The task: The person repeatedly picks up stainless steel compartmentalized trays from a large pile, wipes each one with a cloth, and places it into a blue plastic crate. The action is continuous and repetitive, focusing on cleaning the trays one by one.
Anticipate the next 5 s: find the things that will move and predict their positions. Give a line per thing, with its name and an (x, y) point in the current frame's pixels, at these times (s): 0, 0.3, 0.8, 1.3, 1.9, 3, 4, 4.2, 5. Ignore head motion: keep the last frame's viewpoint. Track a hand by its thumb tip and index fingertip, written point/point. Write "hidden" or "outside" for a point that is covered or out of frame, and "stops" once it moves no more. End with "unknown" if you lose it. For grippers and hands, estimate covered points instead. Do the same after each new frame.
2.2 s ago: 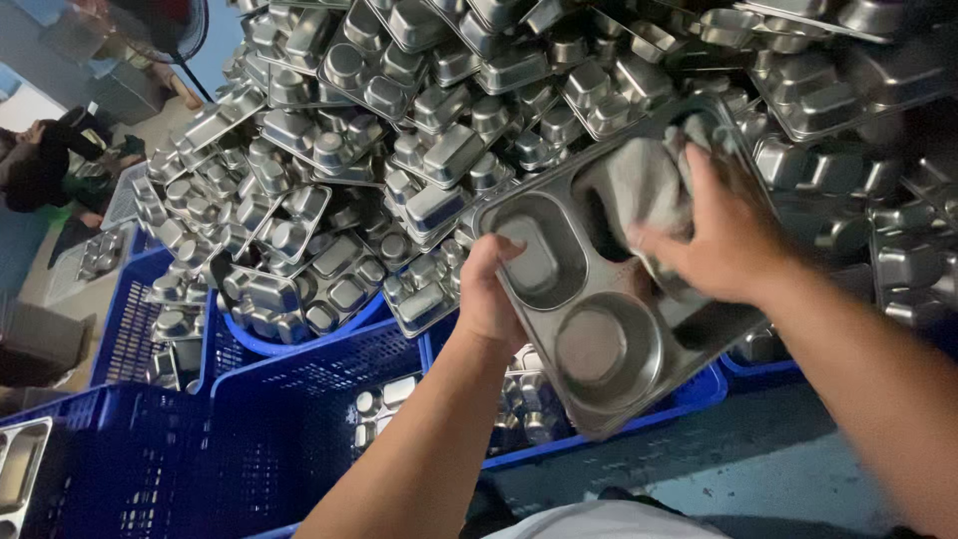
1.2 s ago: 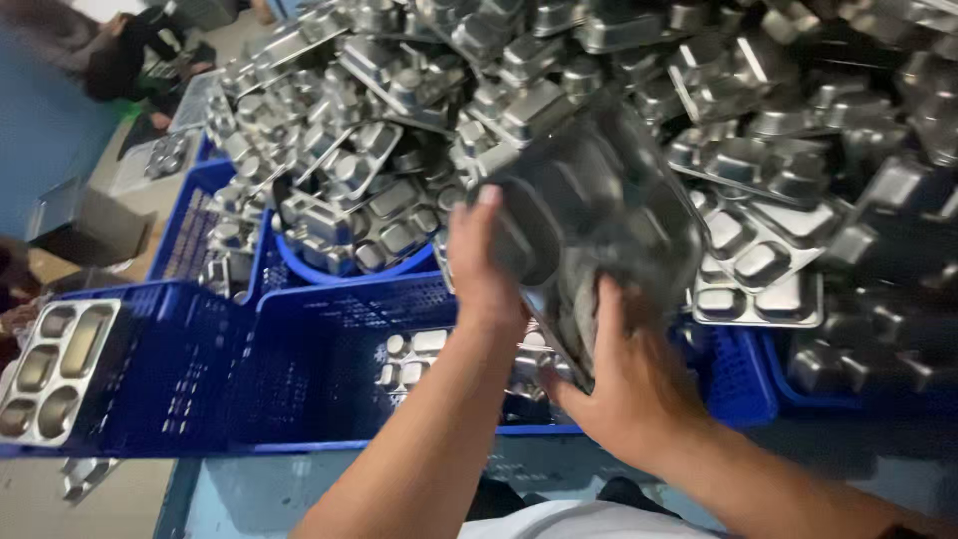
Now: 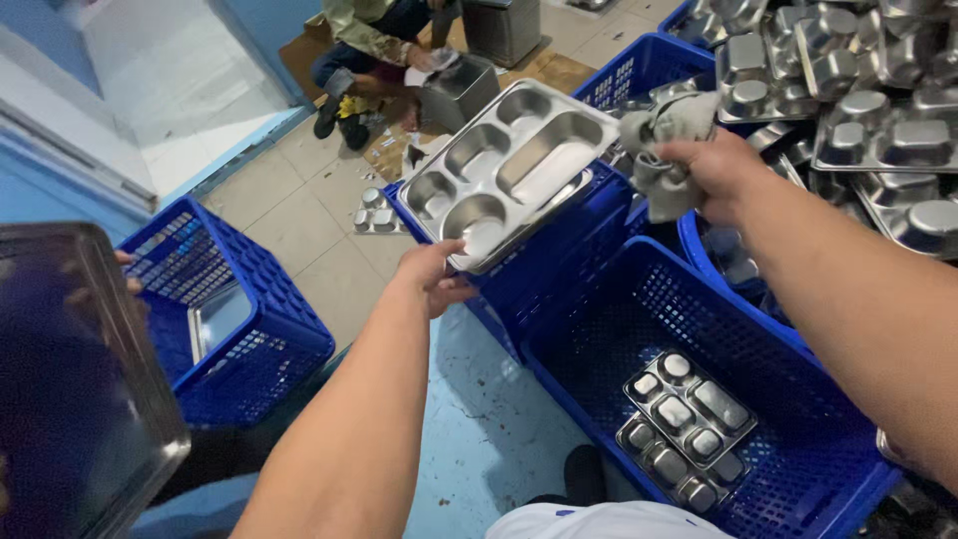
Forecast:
grey wiping cloth: (662, 150) (741, 243) outside outside outside outside outside outside outside
steel compartment tray: (506, 168) outside stops
left hand: (464, 248)/(455, 249) (564, 266)/(554, 273) outside outside outside outside (951, 527)/outside outside outside
right hand: (656, 150)/(651, 138) (749, 238)/(744, 217) outside outside outside outside outside outside unknown

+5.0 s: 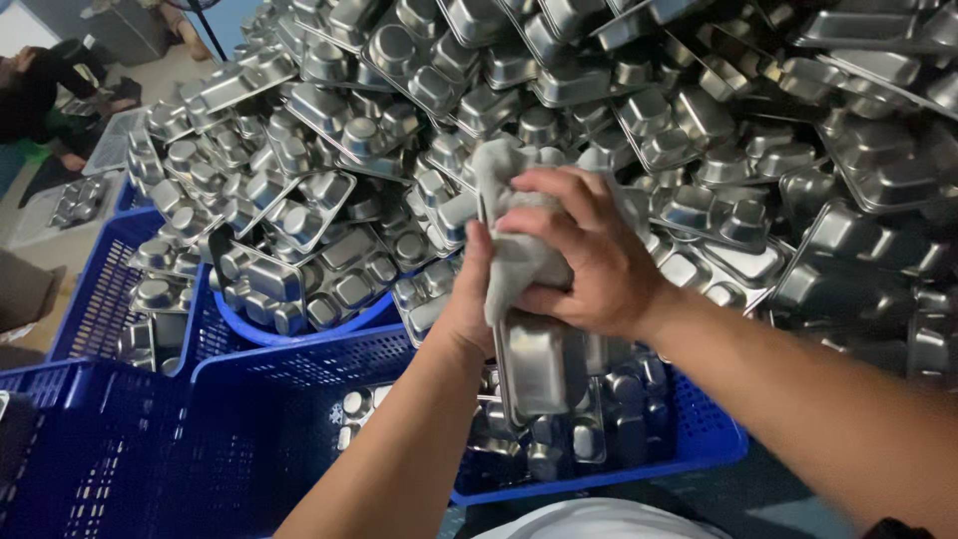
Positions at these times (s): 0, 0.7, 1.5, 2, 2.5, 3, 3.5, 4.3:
grey wiping cloth: (524, 225) (534, 347) (621, 301) (680, 246) (654, 165) (719, 286) (622, 399) (707, 387)
steel compartment tray: (546, 307) (537, 270) (515, 242) (556, 283) (589, 316) (538, 264) (583, 202) (576, 238)
left hand: (463, 222)/(549, 216) (500, 226)/(541, 224) (426, 215)/(484, 187) (474, 254)/(535, 226) (561, 329)/(595, 250) (394, 244)/(470, 182) (582, 286)/(585, 155) (480, 245)/(512, 232)
right hand: (512, 296)/(507, 216) (530, 412)/(528, 312) (612, 271)/(628, 235) (691, 185)/(659, 203) (667, 132)/(616, 161) (692, 183)/(657, 205) (679, 224)/(640, 247) (688, 267)/(697, 287)

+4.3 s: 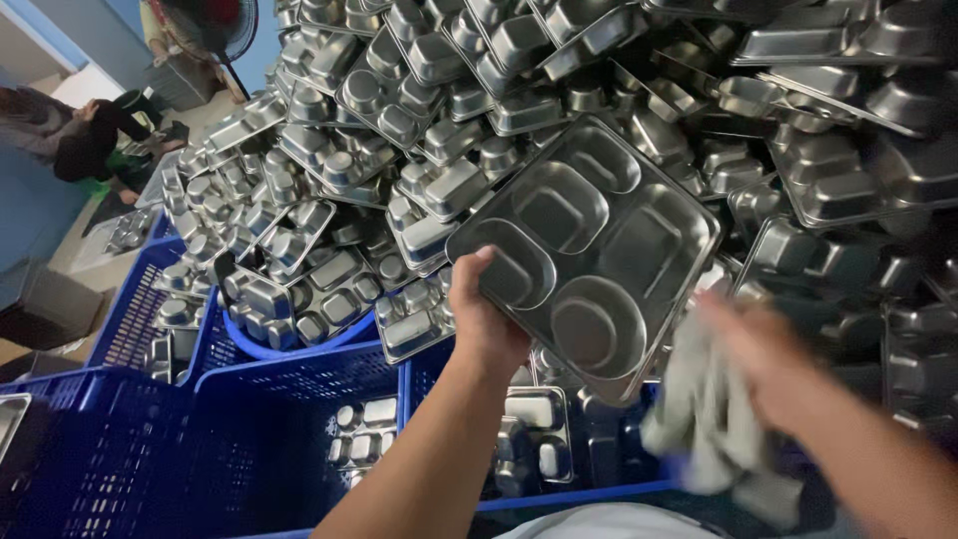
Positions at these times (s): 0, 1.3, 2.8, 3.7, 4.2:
grey wiping cloth: (711, 412) (667, 217) (442, 386) (249, 383) (281, 396)
steel compartment tray: (584, 255) (603, 291) (360, 444) (83, 430) (83, 430)
left hand: (486, 254)/(518, 244) (498, 255)/(537, 240) outside/(325, 537) (159, 498)/(191, 512) (241, 388)/(276, 373)
right hand: (694, 288)/(707, 311) (640, 250)/(677, 182) (392, 378)/(398, 379) (217, 362)/(236, 366) (261, 373)/(268, 367)

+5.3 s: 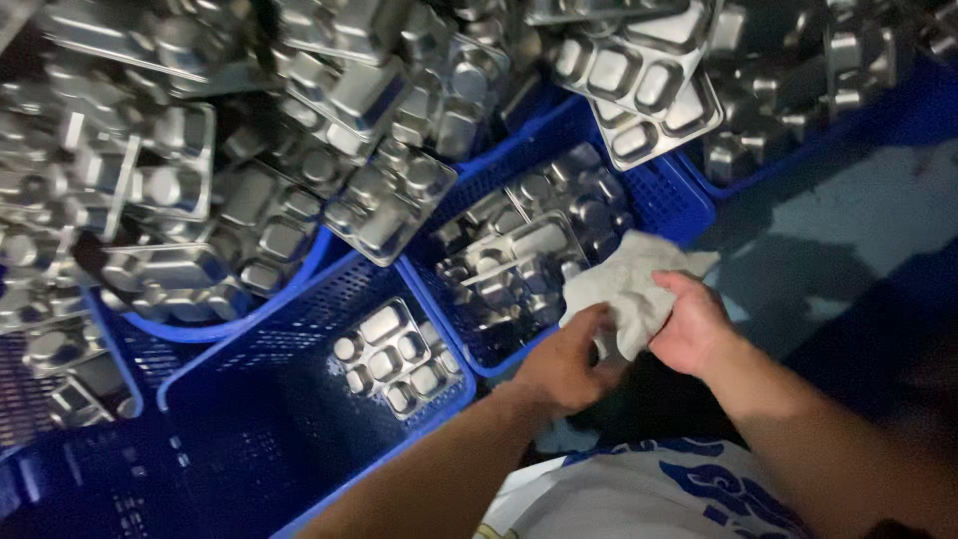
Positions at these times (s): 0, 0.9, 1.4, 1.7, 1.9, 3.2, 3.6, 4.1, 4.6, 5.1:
grey wiping cloth: (632, 287) (627, 275) (676, 128) (551, 104) (398, 150) (604, 246) outside outside (782, 79) (701, 175)
steel compartment tray: hidden (504, 172) (606, 157) (511, 115) (476, 199) (164, 153) (252, 230) (291, 273) (326, 144) hidden
left hand: (616, 376)/(603, 317) (531, 209)/(536, 192) (582, 182)/(573, 110) (501, 54)/(520, 44) (328, 51)/(449, 39) outside outside (100, 348)/(329, 55) outside unknown
right hand: (656, 271)/(626, 268) (653, 256)/(624, 265) (675, 119)/(615, 130) (546, 109)/(512, 119) (450, 195)/(392, 85) (593, 129)/(571, 117) (637, 26)/outside unknown

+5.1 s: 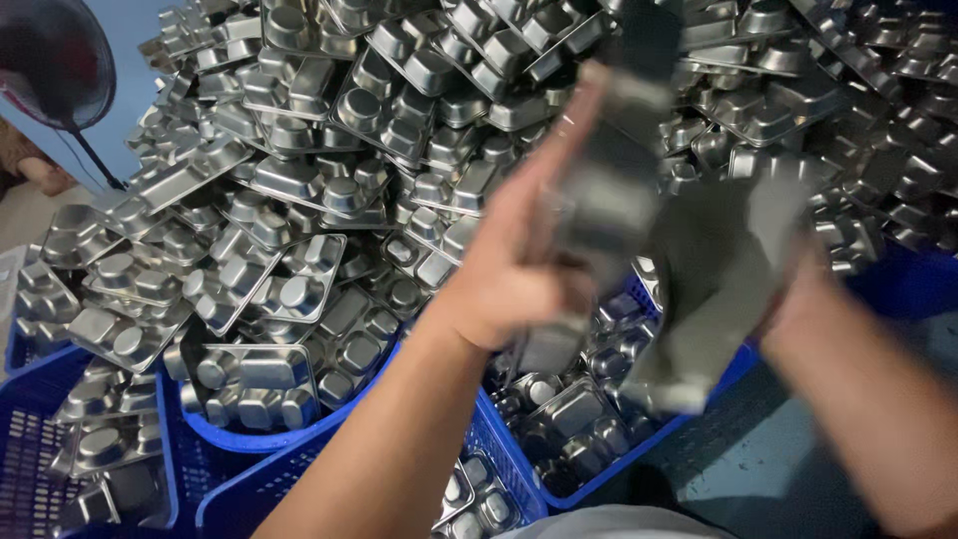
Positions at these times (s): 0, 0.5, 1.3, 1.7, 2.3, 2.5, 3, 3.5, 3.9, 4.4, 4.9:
grey wiping cloth: (718, 284) (688, 278) (579, 283) (677, 215) (694, 257) (598, 255) (526, 324) (336, 399) (102, 445) (163, 418) (158, 405)
steel compartment tray: (606, 195) (589, 244) (537, 199) (518, 192) (587, 278) (559, 283) (497, 357) (161, 487) outside (7, 533) outside
left hand: (572, 294)/(593, 141) (568, 393)/(619, 262) (473, 216)/(475, 200) (424, 216)/(473, 181) (480, 252)/(514, 222) (472, 263)/(505, 245) (384, 349)/(434, 331) outside outside outside (106, 513)/(117, 517)
right hand: (675, 190)/(628, 208) (666, 236)/(650, 241) (571, 402)/(572, 357) (670, 181)/(647, 174) (650, 205)/(673, 163) (607, 210)/(628, 185) (507, 299)/(489, 282) (283, 368)/(285, 373) (40, 428)/(57, 425) (116, 421)/(131, 400) (155, 367)/(154, 359)

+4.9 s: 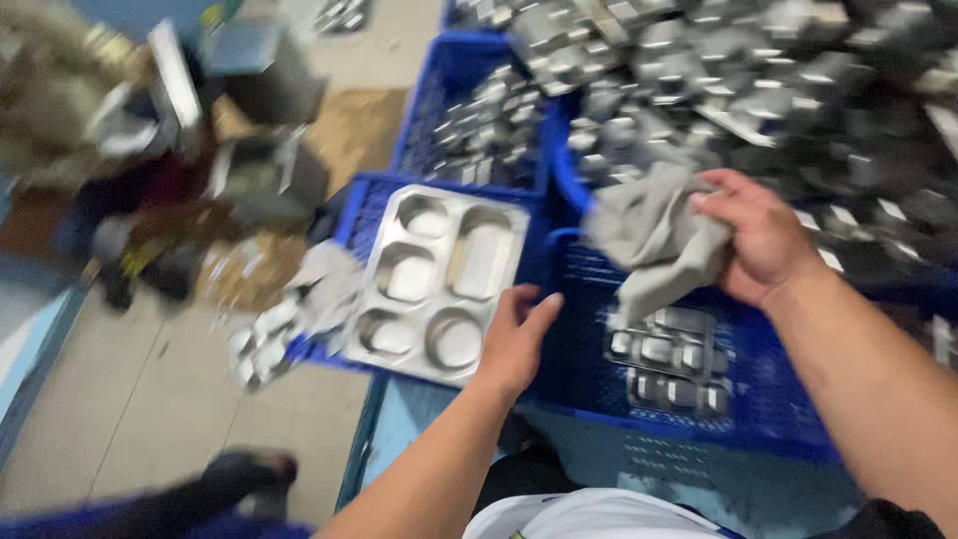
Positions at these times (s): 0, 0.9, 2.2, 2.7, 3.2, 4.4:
grey wiping cloth: (659, 237) outside outside outside outside hidden
left hand: (553, 305)/(533, 295) outside outside outside outside unknown
right hand: (702, 198)/(692, 178) outside outside outside outside unknown

